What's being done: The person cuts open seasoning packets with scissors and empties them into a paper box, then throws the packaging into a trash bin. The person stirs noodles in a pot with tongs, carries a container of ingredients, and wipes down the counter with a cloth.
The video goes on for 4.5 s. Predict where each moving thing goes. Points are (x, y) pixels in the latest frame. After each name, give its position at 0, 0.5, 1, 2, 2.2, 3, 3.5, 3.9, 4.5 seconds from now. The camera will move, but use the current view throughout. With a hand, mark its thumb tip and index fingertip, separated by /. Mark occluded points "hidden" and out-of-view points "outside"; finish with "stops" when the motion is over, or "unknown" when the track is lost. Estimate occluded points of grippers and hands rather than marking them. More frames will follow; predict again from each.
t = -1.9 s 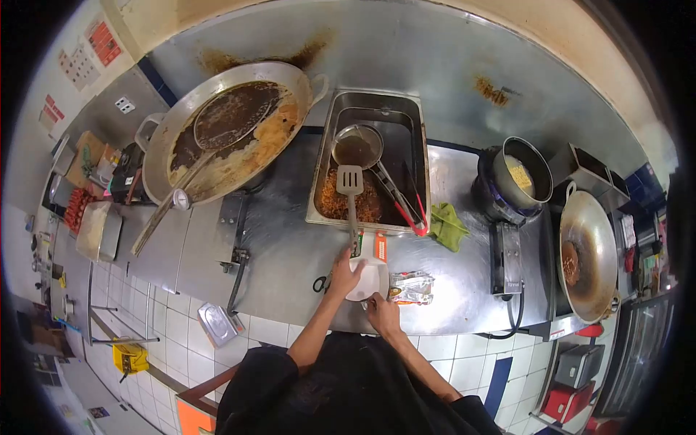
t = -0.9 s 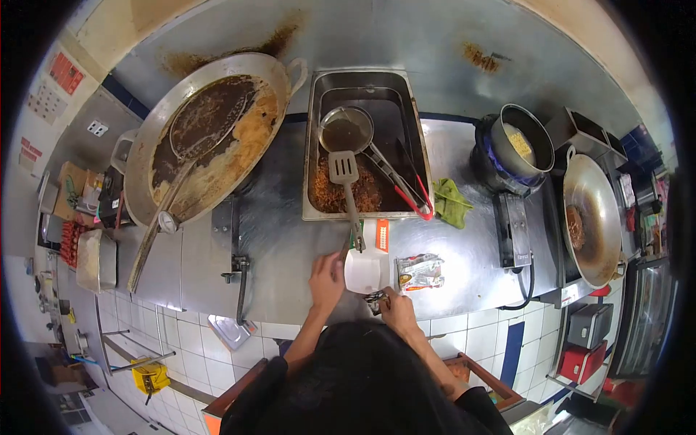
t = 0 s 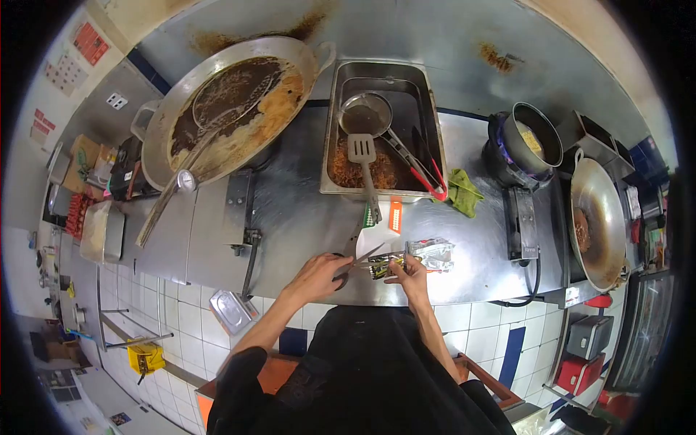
black-handled scissors: (355, 263) (353, 261) (360, 260) (356, 249) (355, 247) (323, 251) stops
small silver seasoning packet: (386, 264) (386, 262) (387, 261) (365, 257) (361, 256) (366, 247) (367, 249) (384, 245) (384, 250)
left hand: (341, 280)/(352, 260) (335, 275)/(348, 256) (348, 273)/(360, 256) (343, 263)/(352, 248) (341, 262)/(348, 248) (321, 264)/(315, 256) (373, 256)/(369, 251) (372, 250)/(373, 246) (374, 249)/(376, 246)
right hand: (391, 263)/(389, 260) (392, 260)/(389, 257) (392, 259)/(389, 257) (370, 252)/(368, 250) (363, 249)/(360, 247) (367, 247)/(367, 246) (375, 248)/(372, 246) (391, 253)/(390, 244) (388, 255)/(386, 249)

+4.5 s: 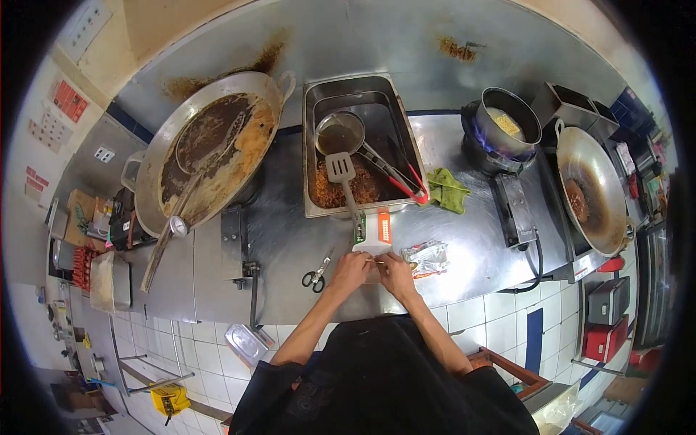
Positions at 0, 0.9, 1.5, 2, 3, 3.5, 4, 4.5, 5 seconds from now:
small silver seasoning packet: (376, 262) (369, 266) (364, 269) (363, 269) (358, 264) (369, 267) (384, 269) (435, 255) (438, 250)
crinkled instant noodle wrapper: (425, 259) (426, 256) (417, 258) (418, 260) (412, 259) (416, 263) (419, 265) (449, 258) (458, 259)
left hand: (366, 263)/(368, 260) (367, 262)/(369, 259) (361, 266)/(362, 262) (363, 269)/(361, 266) (351, 269)/(353, 261) (363, 271)/(359, 264) (373, 276)/(374, 266) (440, 268)/(435, 255) (441, 270)/(439, 249)
right hand: (381, 266)/(378, 261) (431, 267)/(431, 268) (416, 264)/(418, 256) (413, 266)/(415, 259) (406, 270)/(411, 256) (417, 270)/(415, 268) (426, 268)/(422, 261) (454, 273)/(451, 265) (469, 274)/(462, 264)

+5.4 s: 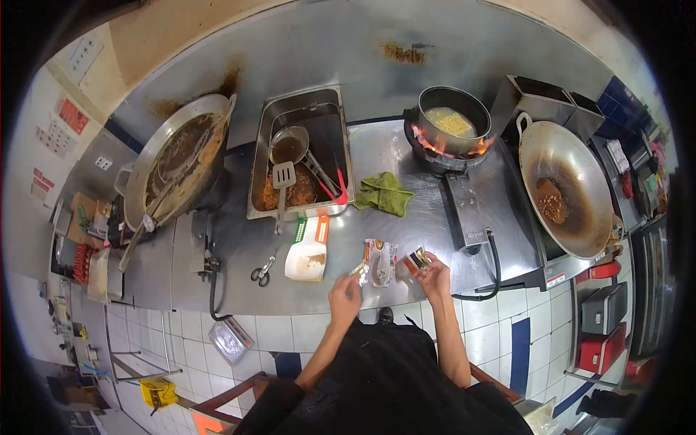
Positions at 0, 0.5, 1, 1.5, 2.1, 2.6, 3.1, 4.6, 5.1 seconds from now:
small silver seasoning packet: (360, 271) (365, 258) hidden hidden hidden hidden hidden hidden hidden
crinkled instant noodle wrapper: (380, 262) (379, 256) (377, 253) (377, 253) (377, 253) (377, 253) (377, 253) (367, 251) (263, 243)
clear red and black sauce packet: (416, 261) (408, 256) (387, 268) (382, 278) (371, 282) (304, 272) (391, 303) (384, 285) (285, 262)
left hand: (357, 284)/(357, 275) (369, 267)/(364, 259) (376, 267)/(378, 266) (381, 269)/(377, 272) (362, 283)/(357, 286) (299, 269)/(292, 266) (274, 269)/(268, 266) (361, 258)/(351, 248) (258, 249)/(255, 244)
right hand: (430, 264)/(424, 253) (423, 259)/(415, 245) (401, 265)/(389, 256) (385, 265)/(381, 264) (379, 263)/(375, 262) (306, 261)/(305, 262) (394, 277)/(395, 295) (370, 266)/(380, 265) (265, 251)/(275, 244)

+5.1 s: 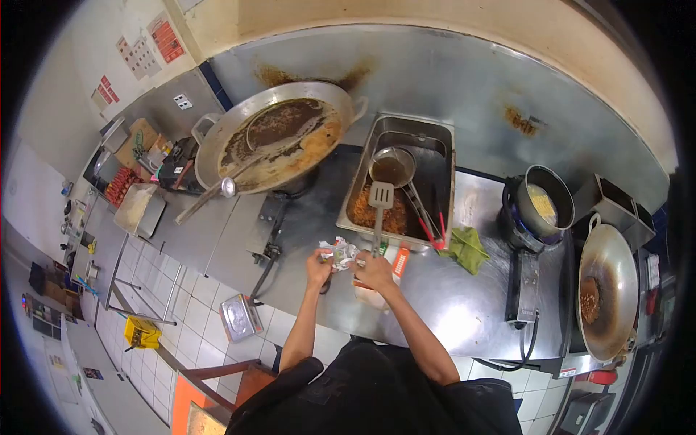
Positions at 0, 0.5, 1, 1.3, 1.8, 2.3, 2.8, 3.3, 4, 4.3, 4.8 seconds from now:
black-handled scissors: (326, 284) (326, 284) (326, 284) (326, 284) (326, 284) (317, 285) (341, 274) (343, 262) (329, 256) (330, 246) (327, 249)
crinkled instant noodle wrapper: (340, 253) (339, 243) (344, 250) (357, 249) (337, 252) stops
clear red and black sauce packet: (363, 283) (392, 317) (389, 328) (383, 329) (382, 316) (361, 290) (340, 282) (339, 269) (381, 264) (353, 261) (348, 269)
left hand: (333, 257)/(331, 252) (326, 247)/(326, 246) (337, 256)/(338, 252) (358, 254)/(360, 249) (322, 251)/(320, 242) (307, 294)/(310, 281) (332, 282)/(333, 262) (337, 268)/(335, 256) (321, 266)/(323, 241) (300, 258)/(320, 236) (293, 257)/(318, 238)
right hand: (348, 265)/(358, 262) (398, 295)/(398, 306) (398, 308)/(395, 318) (393, 309)/(390, 319) (396, 298)/(391, 307) (374, 283)/(371, 287) (346, 278)/(347, 280) (346, 268)/(346, 268) (399, 262)/(394, 260) (365, 261)/(365, 255) (359, 267)/(360, 263)

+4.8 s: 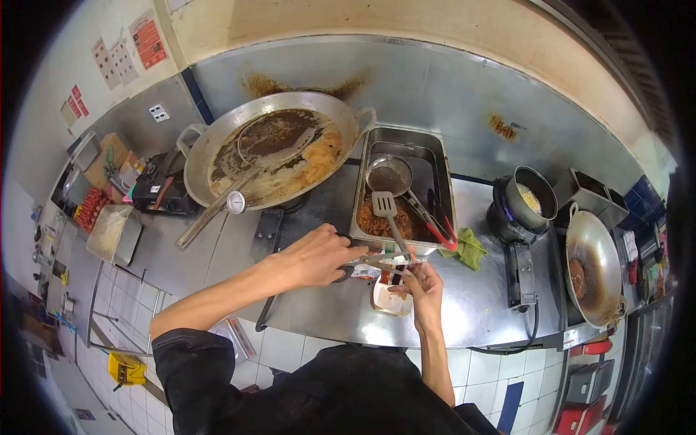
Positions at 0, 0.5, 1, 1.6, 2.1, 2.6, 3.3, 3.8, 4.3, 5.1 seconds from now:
black-handled scissors: (365, 260) (371, 260) (375, 255) (373, 249) (375, 246) (377, 241) (335, 246) (336, 286) (333, 293) (333, 293)
clear red and black sauce packet: (394, 276) (393, 272) (392, 266) (380, 259) (382, 255) (379, 251) (372, 257) (399, 289) (393, 292) (389, 300)
left hand: (340, 272)/(367, 249) (345, 274)/(370, 251) (344, 266)/(368, 243) (344, 260)/(369, 235) (347, 255)/(370, 234) (352, 249)/(373, 231) (334, 266)/(336, 247) (331, 296)/(329, 285) (369, 294)/(367, 289) (386, 306)/(384, 302)
right hand: (405, 273)/(405, 269) (405, 270)/(406, 257) (397, 264)/(400, 252) (387, 257)/(389, 251) (381, 251)/(383, 246) (374, 248)/(374, 244) (373, 258)/(375, 254) (403, 292)/(406, 289) (400, 295)/(401, 292) (391, 305)/(384, 302)

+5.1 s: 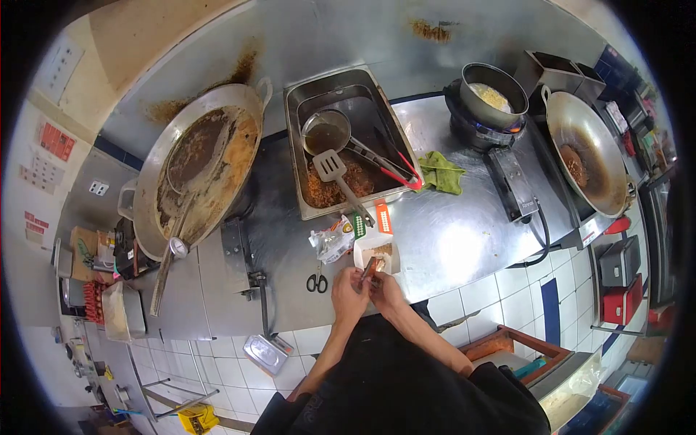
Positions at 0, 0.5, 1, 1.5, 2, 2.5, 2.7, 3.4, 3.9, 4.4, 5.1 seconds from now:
black-handled scissors: (318, 277) (318, 277) (318, 277) (318, 277) (318, 277) (318, 277) (318, 277) (318, 277) (318, 277) (318, 277) (296, 278)
clear red and black sauce packet: (370, 269) (377, 267) (378, 266) (378, 265) (374, 268) (375, 265) (373, 265) (372, 264) (310, 251) hidden hidden
left hand: (367, 279)/(363, 275) (372, 274)/(370, 271) (377, 271)/(376, 270) (379, 262)/(374, 266) (375, 266)/(378, 274) (373, 264)/(376, 265) (375, 264)/(376, 266) (368, 262)/(372, 262) (304, 253)/(305, 250) (312, 241)/(314, 232) (304, 281)/(269, 272)
right hand: (376, 272)/(367, 272) (377, 269)/(365, 269) (378, 274)/(368, 274) (379, 270)/(377, 274) (375, 271)/(375, 279) (374, 270)/(367, 276) (375, 270)/(369, 276) (374, 267)/(367, 270) (336, 248)/(325, 236) (336, 244)/(328, 236) (336, 245)/(338, 242)

